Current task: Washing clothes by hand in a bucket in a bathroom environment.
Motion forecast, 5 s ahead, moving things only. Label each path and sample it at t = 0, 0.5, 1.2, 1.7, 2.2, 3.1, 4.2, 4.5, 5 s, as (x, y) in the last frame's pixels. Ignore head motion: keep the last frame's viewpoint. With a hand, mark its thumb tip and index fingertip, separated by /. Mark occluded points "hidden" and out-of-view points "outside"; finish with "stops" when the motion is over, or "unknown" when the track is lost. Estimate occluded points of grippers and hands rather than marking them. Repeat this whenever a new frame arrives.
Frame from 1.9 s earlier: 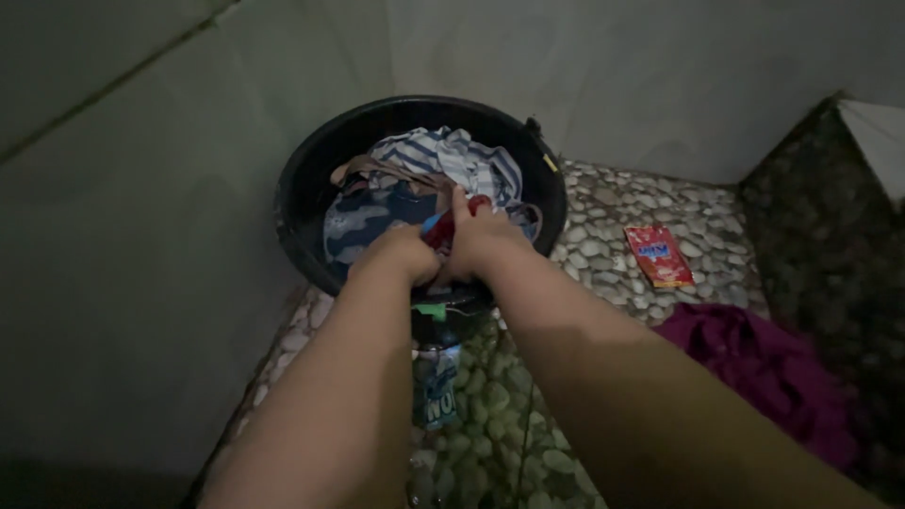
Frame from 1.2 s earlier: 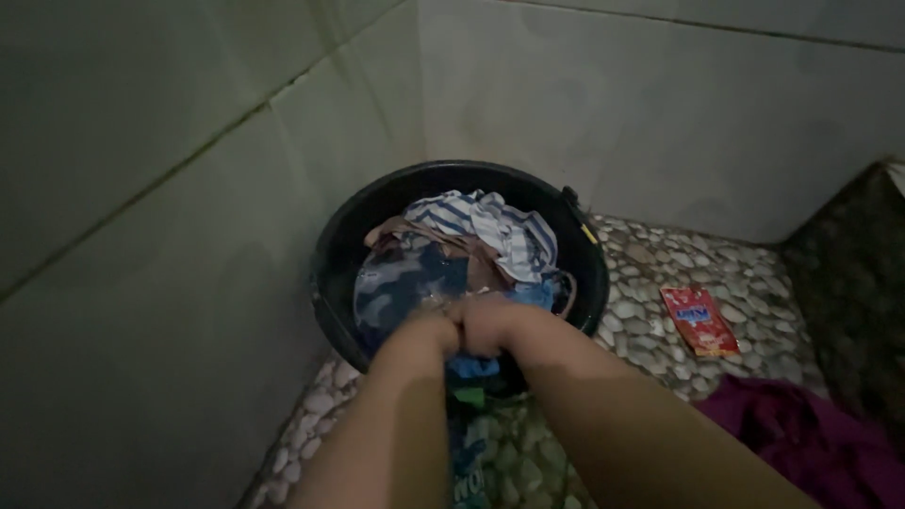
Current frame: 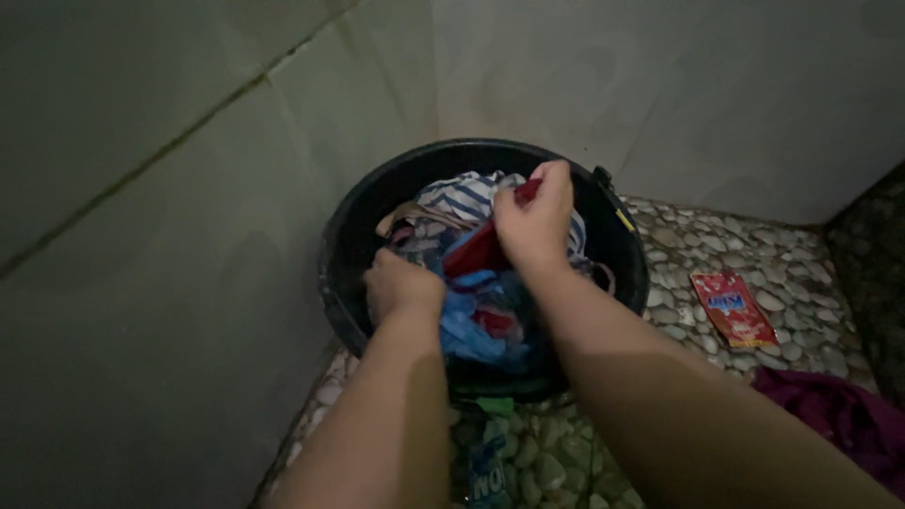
red garment: (485, 243) (468, 263) (481, 238) (424, 252) (442, 228) (454, 267) (719, 228) (723, 327) (625, 414)
light blue garment: (470, 318) (459, 305) (477, 336) (477, 352) (486, 339) (515, 333) stops
left hand: (422, 267)/(402, 257) (412, 258)/(407, 253) (458, 260)/(434, 255) (379, 233)/(354, 198) (374, 238)/(349, 219) (447, 299)/(443, 279) (695, 243)/(655, 208) (717, 317)/(693, 300) (593, 403)/(576, 402)
right hand: (505, 183)/(525, 179) (472, 266)/(466, 229) (506, 202)/(510, 191) (459, 254)/(463, 235) (497, 225)/(507, 214) (475, 301)/(434, 267) (758, 208)/(728, 184) (756, 266)/(746, 280) (659, 373)/(653, 364)

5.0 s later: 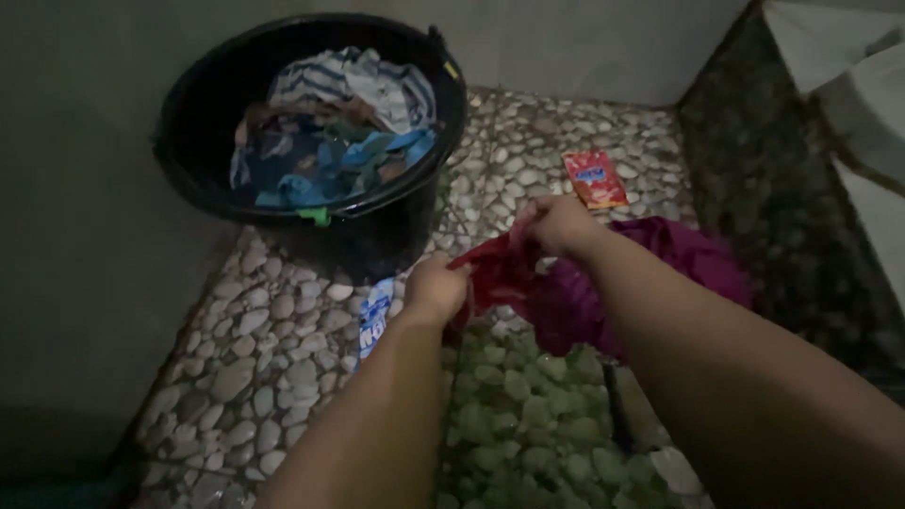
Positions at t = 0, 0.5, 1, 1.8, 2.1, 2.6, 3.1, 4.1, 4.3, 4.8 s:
red garment: (498, 273) (480, 289) (465, 297) (459, 290) (457, 290) (472, 269) (463, 258) (460, 268) (459, 269) (469, 275)
scrub brush: (632, 407) (632, 407) (629, 411) (489, 319) (454, 306) (429, 292) (482, 220) (477, 245) (477, 239) (452, 275)
left hand: (468, 266)/(457, 269) (459, 323)/(442, 301) (467, 348)/(457, 329) (451, 355)/(446, 335) (445, 358)/(436, 328) (459, 358)/(439, 324) (457, 341)/(450, 309) (461, 360)/(449, 320) (458, 352)/(448, 316) (462, 359)/(442, 325)
right hand: (525, 234)/(521, 228) (528, 317)/(525, 310) (582, 367)/(588, 351) (517, 297)/(533, 306) (478, 324)/(460, 296) (494, 310)/(484, 300) (499, 265)/(487, 239) (491, 280)/(489, 252) (489, 281)/(489, 251) (490, 284)/(485, 246)

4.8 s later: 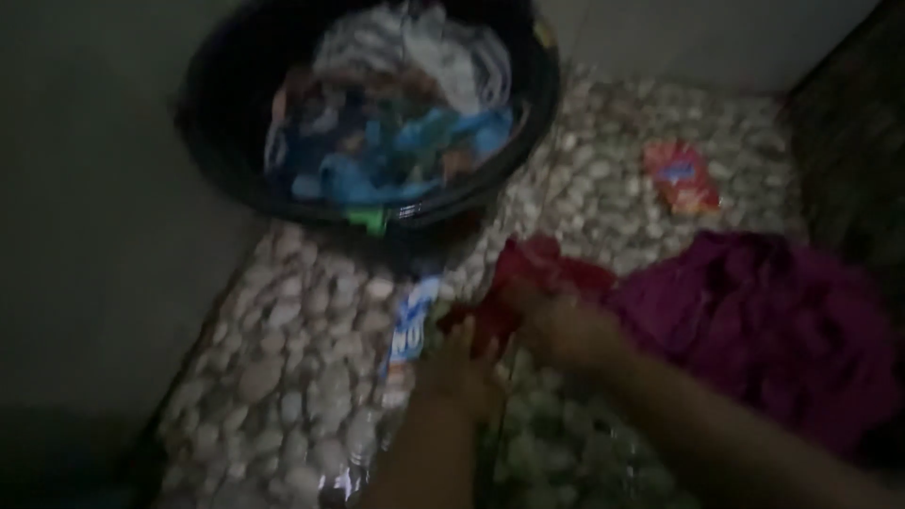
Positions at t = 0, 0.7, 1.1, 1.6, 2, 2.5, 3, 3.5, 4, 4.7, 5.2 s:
red garment: (526, 283) (524, 289) (512, 283) (510, 302) (533, 277) (510, 282) (516, 303) (509, 313) (503, 298) (479, 286) (485, 274)
scrub brush: (530, 311) (507, 337) (551, 290) (555, 289) (508, 301) (561, 271) (569, 293) (548, 321) (544, 298) (520, 271) (471, 315)
left hand: (510, 382)/(488, 336) (507, 396)/(489, 343) (510, 388)/(488, 338) (507, 392)/(486, 344) (515, 382)/(495, 339) (506, 379)/(493, 326) (506, 393)/(484, 340) (500, 381)/(477, 333) (489, 374)/(463, 335) (487, 388)/(444, 349) (443, 394)/(437, 346)
right hand: (550, 295)/(547, 248) (497, 366)/(483, 320) (514, 333)/(510, 276) (545, 318)/(554, 285) (529, 311)/(535, 271) (557, 284)/(555, 250) (553, 316)/(560, 281) (533, 337)/(543, 290) (540, 322)/(538, 276) (513, 298)/(506, 254) (480, 324)/(460, 285)

